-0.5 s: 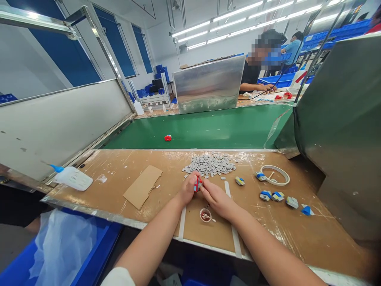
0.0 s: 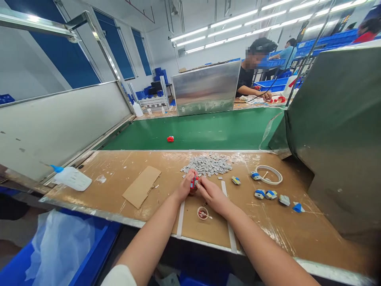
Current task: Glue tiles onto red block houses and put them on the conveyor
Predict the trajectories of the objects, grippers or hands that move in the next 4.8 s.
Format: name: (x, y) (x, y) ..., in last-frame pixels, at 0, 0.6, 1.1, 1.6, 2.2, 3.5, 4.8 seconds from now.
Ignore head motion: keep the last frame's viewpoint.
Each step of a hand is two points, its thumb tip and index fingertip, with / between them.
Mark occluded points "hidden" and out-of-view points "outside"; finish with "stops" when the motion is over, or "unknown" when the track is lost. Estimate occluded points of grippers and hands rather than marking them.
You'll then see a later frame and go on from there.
red block house: (194, 184) (187, 172) (195, 177) (196, 178) (200, 184) (200, 183) (202, 187)
thin glue applicator stick: (207, 215) (201, 213) (201, 212) (204, 196) (207, 179) (203, 208) (206, 178)
left hand: (194, 172)/(196, 178) (186, 169)/(189, 167) (204, 185)/(200, 173) (205, 185)/(201, 174) (209, 194)/(205, 184) (208, 192)/(204, 180) (210, 198)/(206, 185)
right hand: (197, 184)/(198, 189) (200, 215)/(216, 221) (200, 209)/(211, 216) (200, 208)/(210, 216) (211, 176)/(221, 188) (200, 204)/(212, 212) (210, 176)/(222, 187)

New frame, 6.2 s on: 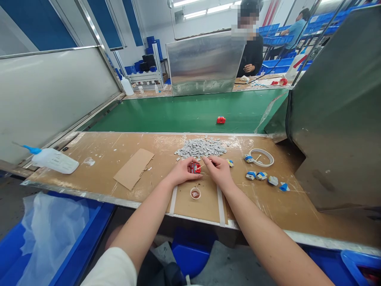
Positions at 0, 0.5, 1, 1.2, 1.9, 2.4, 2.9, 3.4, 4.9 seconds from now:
red block house: (195, 168) (188, 159) (191, 160) (192, 161) (194, 166) (197, 167) (194, 165) (201, 168) (198, 175)
gray roof piece with blue and yellow tape: (230, 163) (230, 163) (223, 164) (204, 161) (192, 163) (197, 161) (195, 159) (207, 161) (204, 163)
thin glue applicator stick: (199, 160) (195, 190) stops
left hand: (203, 178)/(198, 166) (198, 165)/(192, 155) (199, 167)/(194, 156) (198, 167)/(195, 157) (195, 169)/(198, 158) (199, 171)/(201, 153) (196, 168)/(193, 159) (205, 173)/(196, 165) (201, 180)/(189, 172)
right hand: (204, 156)/(213, 168) (194, 175)/(202, 181) (219, 166)/(220, 164) (209, 163)/(208, 157) (197, 164)/(197, 160) (199, 159)/(201, 155) (195, 172)/(195, 162) (197, 171)/(207, 171) (198, 177)/(209, 175)

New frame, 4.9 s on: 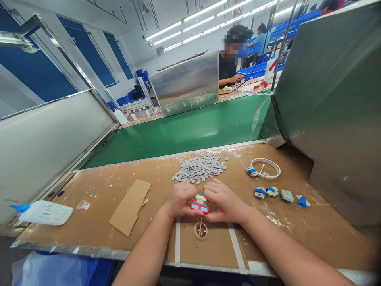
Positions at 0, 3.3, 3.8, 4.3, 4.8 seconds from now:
red block house: (200, 207) (210, 197) (208, 192) (210, 196) (200, 183)
gray roof piece with blue and yellow tape: (201, 198) hidden hidden hidden (198, 176)
left hand: (203, 217)/(190, 203) (217, 194)/(212, 200) (206, 185)/(209, 190) (210, 188)/(207, 197) (206, 188)/(198, 172)
right hand: (200, 210)/(212, 206) (203, 186)/(220, 195) (207, 188)/(209, 192) (206, 191)/(214, 196) (205, 184)/(200, 178)

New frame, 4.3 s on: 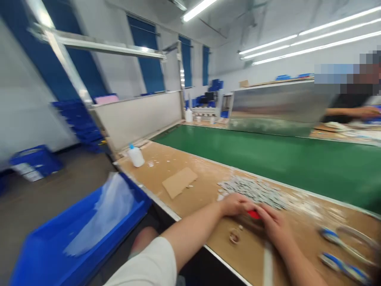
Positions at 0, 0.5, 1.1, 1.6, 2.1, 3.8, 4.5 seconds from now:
red block house: (254, 214) (251, 197) (246, 198) (252, 178) (264, 146) (251, 162) (251, 162)
gray roof piece with blue and yellow tape: hidden (252, 189) (247, 193) (252, 172) (261, 142) (250, 160) (250, 160)
left hand: (255, 208)/(247, 214) (254, 204)/(250, 187) (253, 203)/(252, 190) (252, 198)/(245, 174) (255, 206)/(253, 204) (232, 178)/(234, 184) (228, 175)/(231, 183)
right hand: (252, 207)/(257, 218) (255, 200)/(249, 194) (270, 203)/(263, 199) (255, 180)/(255, 181) (262, 150)/(267, 149) unknown

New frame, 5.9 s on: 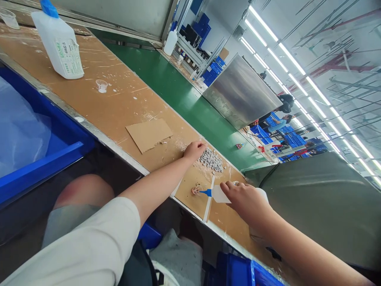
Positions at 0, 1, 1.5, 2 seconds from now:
white glue bottle with blue nozzle: (225, 194) (217, 201) (263, 180) (255, 171)
left hand: (206, 145)/(204, 151) (207, 143)/(204, 149) (209, 145)/(205, 150) (214, 150)/(207, 154)
right hand: (233, 198)/(227, 194) (218, 211)/(221, 200) (259, 175)/(264, 175) (251, 169)/(254, 170)

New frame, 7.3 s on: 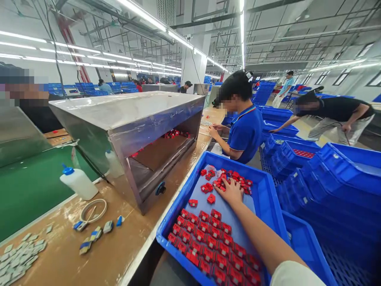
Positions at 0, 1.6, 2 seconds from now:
handful of red block houses: (221, 184) (176, 138) hidden
right hand: (216, 186)/(222, 179) (172, 148)/(173, 140) (173, 148)/(171, 143)

